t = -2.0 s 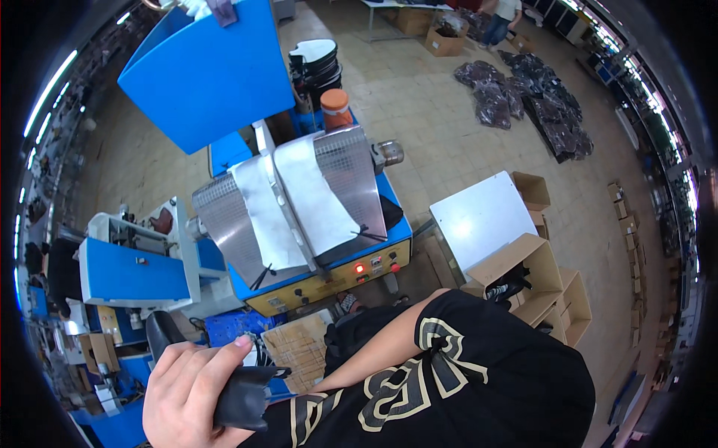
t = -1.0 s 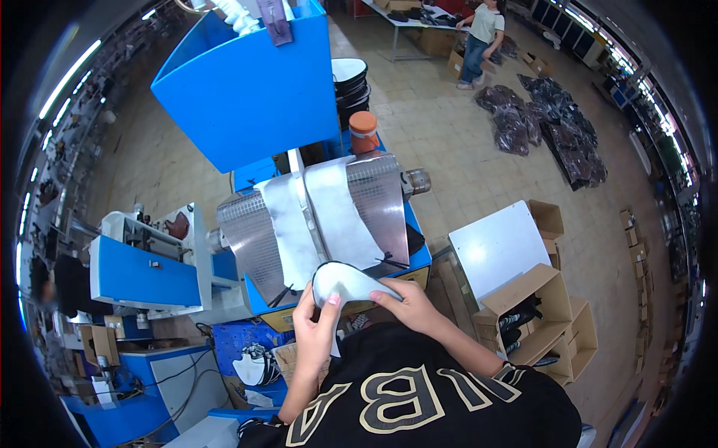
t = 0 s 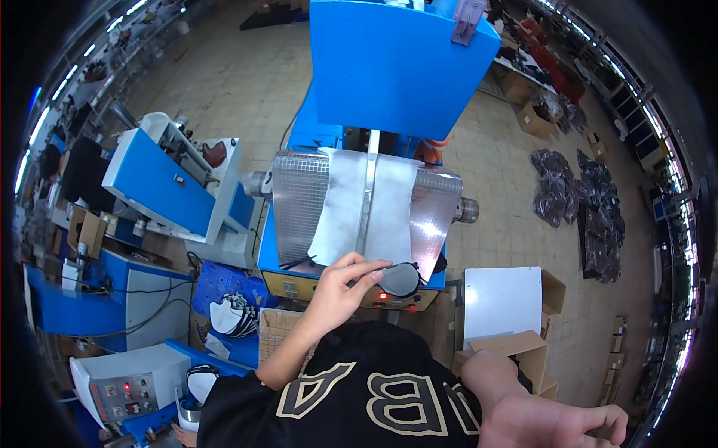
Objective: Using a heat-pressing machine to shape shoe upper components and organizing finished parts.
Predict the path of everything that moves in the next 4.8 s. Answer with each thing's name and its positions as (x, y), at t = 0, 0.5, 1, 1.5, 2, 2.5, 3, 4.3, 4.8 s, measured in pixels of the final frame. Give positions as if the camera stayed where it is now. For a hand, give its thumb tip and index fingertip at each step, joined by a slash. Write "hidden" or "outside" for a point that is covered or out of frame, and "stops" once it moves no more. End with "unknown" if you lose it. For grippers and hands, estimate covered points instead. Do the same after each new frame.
black shoe upper with white lining: (398, 280) (416, 304) (420, 319) (392, 338) (361, 345) (348, 341) (390, 321) (324, 259) (325, 275)
black shoe upper with white lining: hidden hidden hidden hidden hidden hidden (401, 164) (389, 190) (420, 252)
left hand: (380, 277)/(386, 264) (401, 296)/(409, 282) (413, 312)/(419, 299) (366, 335)/(378, 329) (268, 327)/(264, 328) (270, 324)/(268, 322) (248, 312)/(245, 312) (327, 226)/(319, 227) (319, 256)/(316, 253)

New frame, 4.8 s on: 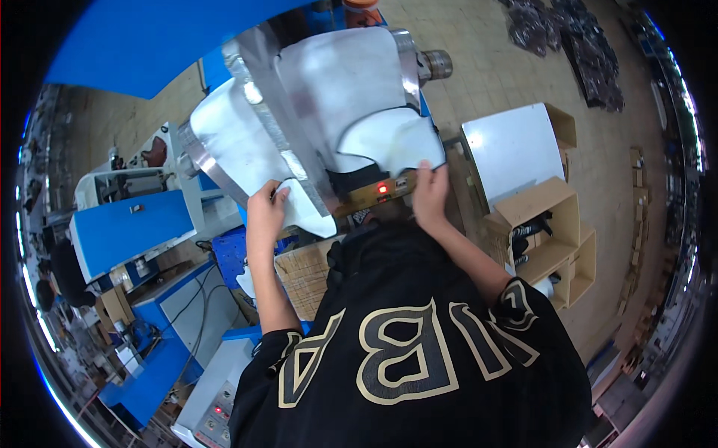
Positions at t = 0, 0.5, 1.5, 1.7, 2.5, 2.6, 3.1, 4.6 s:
black shoe upper with white lining: (303, 208) (292, 175) (295, 111) (297, 110) (289, 88) (287, 85) (280, 77) (284, 78)
black shoe upper with white lining: (393, 138) (525, 210) (533, 235) stops
left hand: (286, 194)/(282, 191) (277, 175)/(271, 161) (279, 120)/(278, 90) (287, 127)/(277, 91) (295, 108)/(268, 68) (296, 109)/(269, 67) (283, 112)/(281, 83) (280, 118)/(285, 82)
right hand: (423, 165)/(425, 157) (536, 229)/(536, 229) (319, 128)/(303, 89) (330, 125)/(305, 84) (321, 105)/(294, 52) (322, 103)/(295, 53) (318, 95)/(300, 49) (320, 95)/(301, 64)

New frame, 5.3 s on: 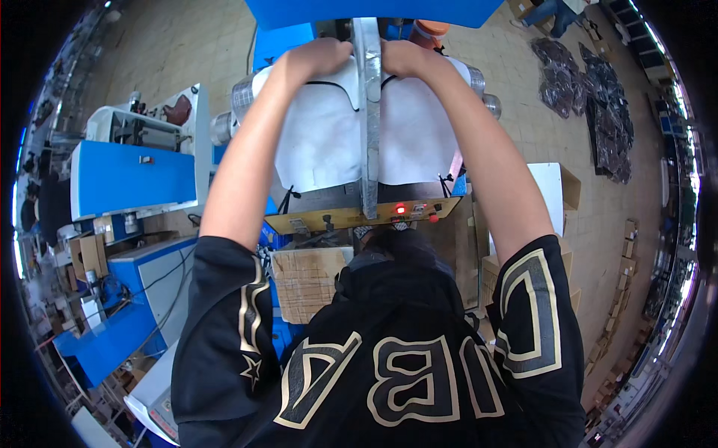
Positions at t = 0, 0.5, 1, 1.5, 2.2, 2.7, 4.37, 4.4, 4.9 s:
black shoe upper with white lining: hidden hidden hidden hidden (458, 165) (437, 159) (415, 246) (418, 248) (436, 270)
left hand: (350, 63)/(340, 71) (334, 69)/(331, 68) (345, 62)/(339, 67) (345, 107)/(341, 78) (341, 266)/(340, 266) (326, 268)/(326, 272) (429, 236)/(422, 226) (432, 238)/(425, 229) (451, 264)/(443, 253)
right hand: (368, 69)/(367, 63) (373, 58)/(379, 64) (377, 59)/(378, 64) (398, 90)/(393, 69) (472, 195)/(471, 196) (446, 164)/(450, 169) (498, 329)/(504, 333) (499, 328)/(505, 332) (515, 336)/(516, 337)

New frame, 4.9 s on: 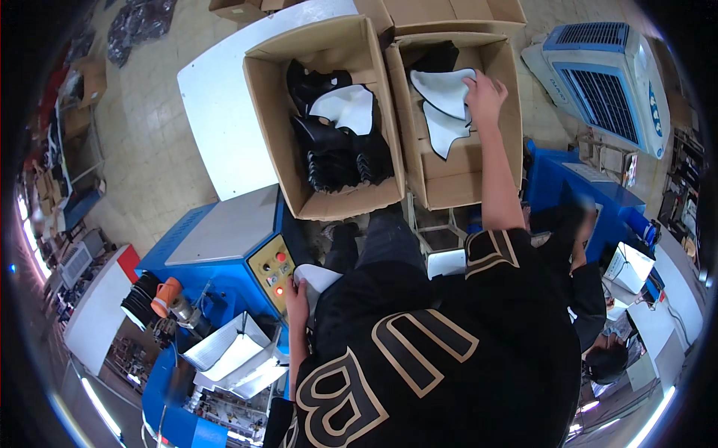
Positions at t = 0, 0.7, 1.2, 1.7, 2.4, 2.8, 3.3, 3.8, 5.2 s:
black shoe upper with white lining: (316, 281) (320, 277) (332, 274) (331, 273) (333, 273) (318, 280) (320, 313) (337, 327) (302, 326)
stack of black and white shoe uppers: (444, 103) (447, 119) (447, 119) (452, 120) (454, 131) (287, 203) (249, 265) hidden (237, 443)
black shoe upper with white lining: (438, 58) (436, 66) (499, 78) (457, 110) hidden hidden hidden hidden hidden
left hand: (303, 281)/(299, 277) (303, 276)/(298, 271) (316, 274)/(312, 271) (315, 275)/(308, 270) (320, 278)/(314, 274) (312, 279)/(308, 275) (322, 314)/(323, 310) (340, 325)/(343, 320) (302, 325)/(307, 320)
right hand: (465, 82)/(469, 77) (452, 71)/(469, 58) (462, 85)/(471, 86) (458, 122)/(467, 103) (468, 117)/(478, 109) (320, 169)/(322, 147) (230, 254)/(231, 244) (223, 267)/(229, 262) outside

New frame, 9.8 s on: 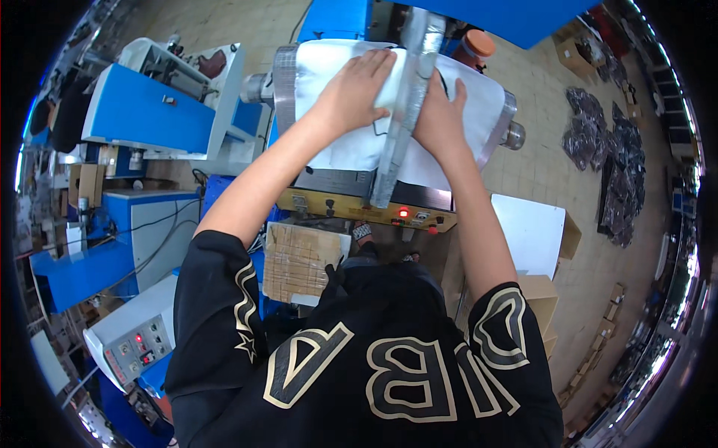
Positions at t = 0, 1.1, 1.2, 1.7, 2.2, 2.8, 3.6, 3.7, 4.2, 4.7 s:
black shoe upper with white lining: (393, 90) (391, 73) (393, 72) (391, 74) (390, 73) (386, 70) (388, 69) (390, 70) hidden hidden
left hand: (383, 108)/(392, 57) (379, 103)/(389, 77) (380, 103)/(390, 73) (380, 103)/(390, 73) (380, 102)/(388, 75) (392, 54)/(381, 58) (380, 60)/(381, 57) (387, 61)/(378, 60) (389, 54)/(384, 54) (365, 124)/(363, 94)
right hand: (402, 115)/(419, 62) (410, 107)/(419, 59) (416, 110)/(422, 63) (409, 105)/(405, 67) (411, 105)/(410, 65) (421, 57)/(419, 64) (420, 57)/(424, 65) (423, 59)/(424, 66) (420, 59)/(421, 56) (425, 146)/(427, 119)

